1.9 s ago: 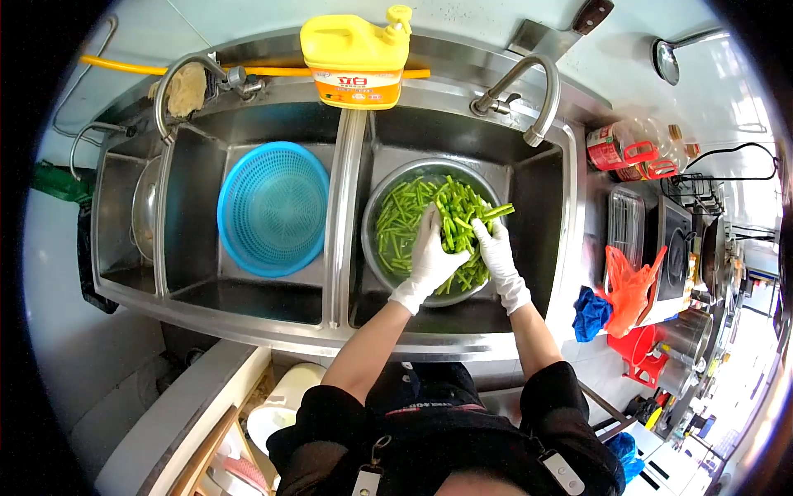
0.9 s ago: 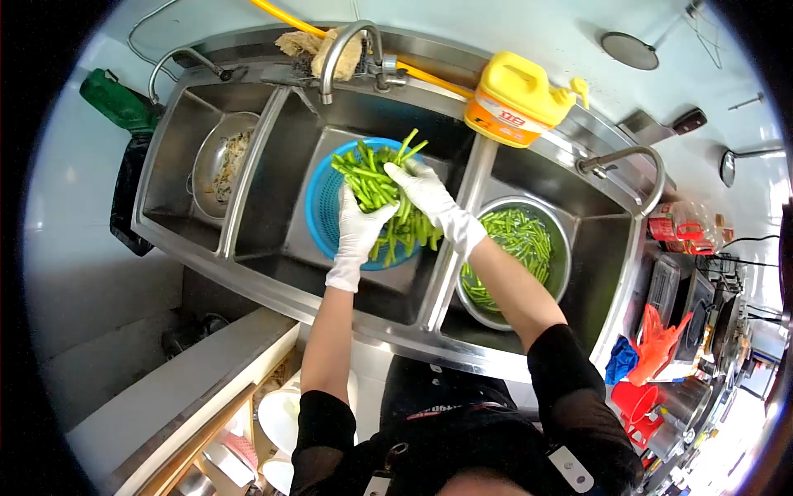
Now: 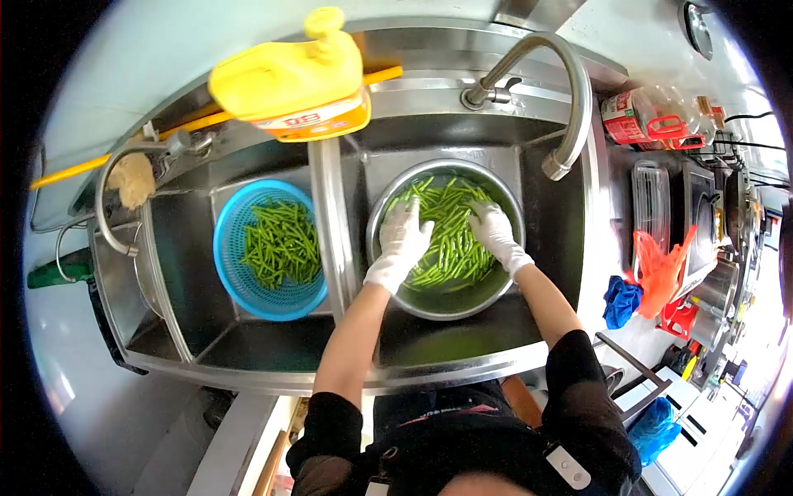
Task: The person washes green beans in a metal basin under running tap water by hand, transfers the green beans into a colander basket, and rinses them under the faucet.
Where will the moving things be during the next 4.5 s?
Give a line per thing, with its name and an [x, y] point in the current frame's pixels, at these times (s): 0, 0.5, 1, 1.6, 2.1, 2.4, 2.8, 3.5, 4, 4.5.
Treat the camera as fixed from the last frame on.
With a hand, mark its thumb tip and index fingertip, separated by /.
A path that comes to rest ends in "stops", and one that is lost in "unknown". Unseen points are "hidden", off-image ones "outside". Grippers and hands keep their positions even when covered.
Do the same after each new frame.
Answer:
cut green beans: [446, 233] [443, 252] [459, 265] [461, 259] [470, 254] [477, 257] [480, 259] [268, 258] [280, 247] [280, 247]
left hand: [424, 222]/[409, 196] [436, 240]/[417, 206] [462, 297]/[441, 252] [470, 272]/[445, 239] [479, 279]/[453, 241] [479, 287]/[450, 246] [477, 299]/[448, 252] [254, 300]/[231, 277] [264, 274]/[256, 260] [421, 218]/[413, 185]
right hand: [469, 217]/[471, 203] [436, 221]/[428, 201] [472, 269]/[464, 234] [465, 247]/[469, 232] [473, 251]/[474, 229] [474, 259]/[475, 232] [469, 265]/[473, 238] [237, 268]/[254, 217] [478, 214]/[477, 212] [437, 203]/[424, 181]

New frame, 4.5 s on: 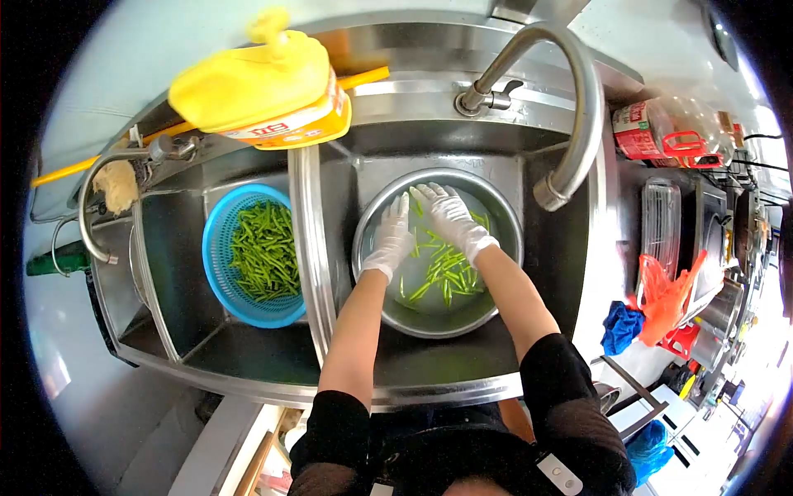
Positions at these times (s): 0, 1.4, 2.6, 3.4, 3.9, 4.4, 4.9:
left hand: [411, 231]/[404, 195] [441, 297]/[444, 275] [405, 305]/[414, 257] [440, 292]/[437, 271] [445, 287]/[447, 274] [385, 312]/[376, 288] [259, 276]/[241, 261]
right hand: [429, 216]/[416, 191] [450, 275]/[445, 278] [478, 239]/[483, 215] [446, 270]/[438, 263] [453, 277]/[444, 269] [379, 328]/[382, 287] [384, 265]/[381, 251]

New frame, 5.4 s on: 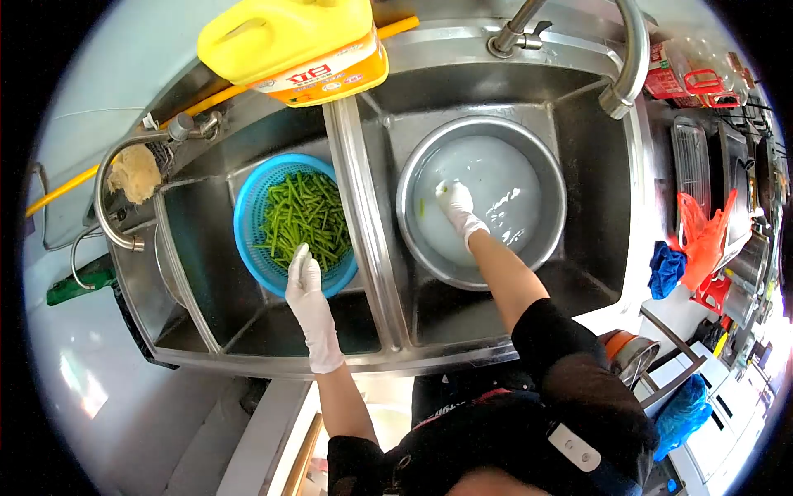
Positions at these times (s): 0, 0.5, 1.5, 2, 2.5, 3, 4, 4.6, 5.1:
large metal basin: [481, 203] [481, 203] [481, 203] [481, 203] [481, 203] [481, 198] [498, 199] [536, 197] [577, 205]
left hand: [310, 262]/[303, 247] [301, 276]/[303, 263] [307, 289]/[309, 277] unknown
right hand: [434, 192]/[440, 191] [466, 201]/[467, 205] [479, 253]/[487, 246] [476, 268]/[476, 259] [298, 279]/[297, 259] [552, 231]/[560, 233] [576, 225]/[564, 224] [567, 239]/[578, 248] [615, 265]/[623, 276]

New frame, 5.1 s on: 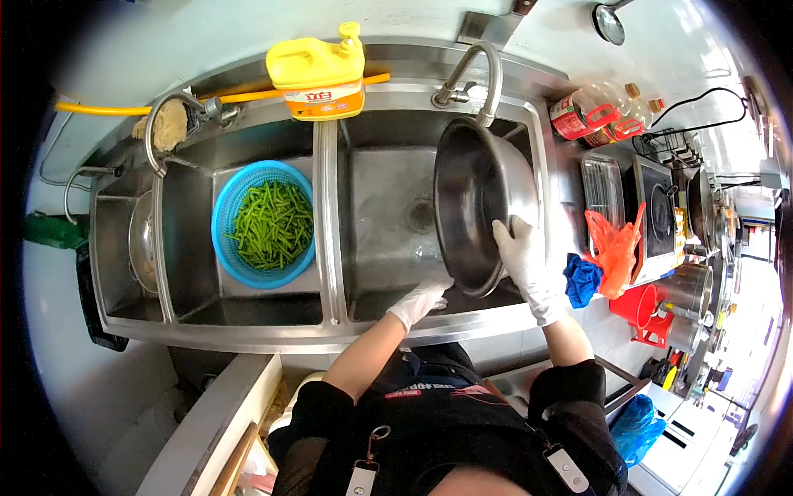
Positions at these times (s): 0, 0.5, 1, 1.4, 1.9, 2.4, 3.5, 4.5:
blue plastic colander: [265, 224] [265, 224] [265, 224] [265, 224] [265, 224] [265, 224] [262, 223] [218, 271]
large metal basin: [483, 207] [440, 224] [432, 217] [429, 222] [443, 235] [419, 195] [485, 192] [518, 214]
cut green beans: [273, 224] [273, 224] [273, 224] [273, 224] [273, 224] [273, 224] [273, 224] [223, 269]
left hand: [450, 278]/[444, 281] [400, 273]/[396, 271] [394, 269]/[392, 267] [395, 270]/[390, 264] [394, 290]/[394, 291] [375, 258]/[370, 252] [257, 271]/[265, 274] [189, 362]/[188, 346]
right hand: [498, 221]/[508, 234] [526, 182]/[535, 175] [468, 99]/[464, 94] [435, 166]/[430, 172] [511, 203]/[520, 202] [499, 221]/[495, 215] [518, 196]/[530, 204] [545, 214]/[551, 219]

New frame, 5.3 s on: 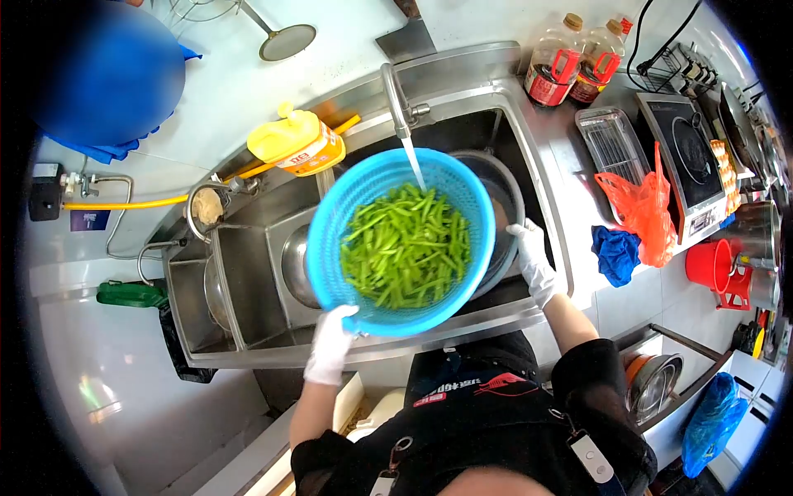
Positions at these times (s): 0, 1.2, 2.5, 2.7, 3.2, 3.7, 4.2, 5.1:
blue plastic colander: [400, 242] [441, 212] [434, 210] [433, 211] [434, 214] [435, 215] [445, 245] [445, 240]
large metal basin: [493, 221] [452, 227] [441, 218] [441, 218] [441, 218] [435, 218] [440, 245] [433, 238]
cut green beans: [405, 247] [442, 220] [430, 219] [430, 219] [430, 219] [432, 223] [445, 253] [440, 245]
left hand: [358, 313]/[358, 315] [388, 243]/[393, 255] [401, 241]/[397, 248] [404, 244]/[400, 251] [403, 248]/[397, 256] [402, 252]/[398, 256] [408, 286]/[406, 288] [405, 283]/[404, 283]
right hand: [510, 228]/[507, 226] [502, 239]/[501, 227] [507, 210]/[509, 208] [470, 204]/[469, 204] [457, 228]/[460, 230] [489, 228]/[492, 230] [506, 258]/[509, 254] [514, 260]/[514, 254]

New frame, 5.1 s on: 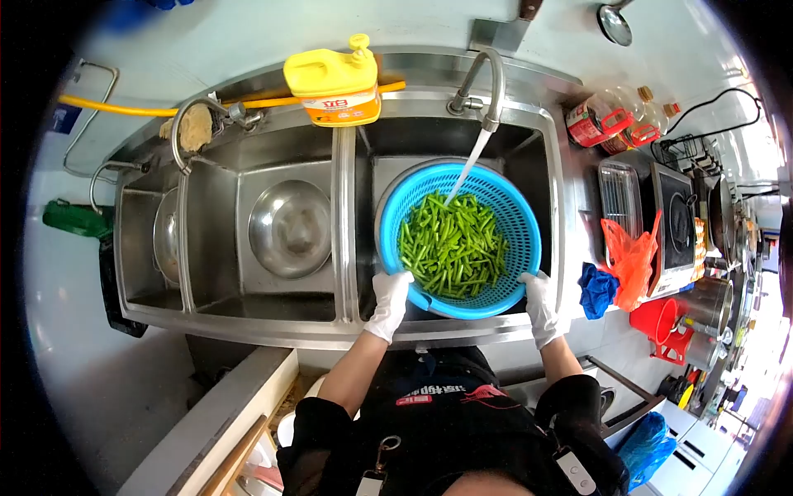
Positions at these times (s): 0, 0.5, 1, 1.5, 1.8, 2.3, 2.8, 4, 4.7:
blue plastic colander: [460, 241] [476, 229] stops
large metal basin: [451, 236] [457, 221] stops
cut green beans: [452, 244] [466, 227] [474, 225] [478, 225] [476, 224] stops
left hand: [410, 275]/[407, 274] [423, 274]/[422, 274] [423, 272]/[422, 269] [427, 273]/[425, 272] [428, 273]/[426, 269] [426, 272]/[425, 269] [426, 271]/[424, 269] [425, 269]/[421, 261] [424, 270]/[422, 262]
right hand: [521, 277]/[520, 270] [547, 274]/[543, 269] [551, 278]/[548, 265] [555, 277]/[552, 266] [553, 277]/[550, 265] stops

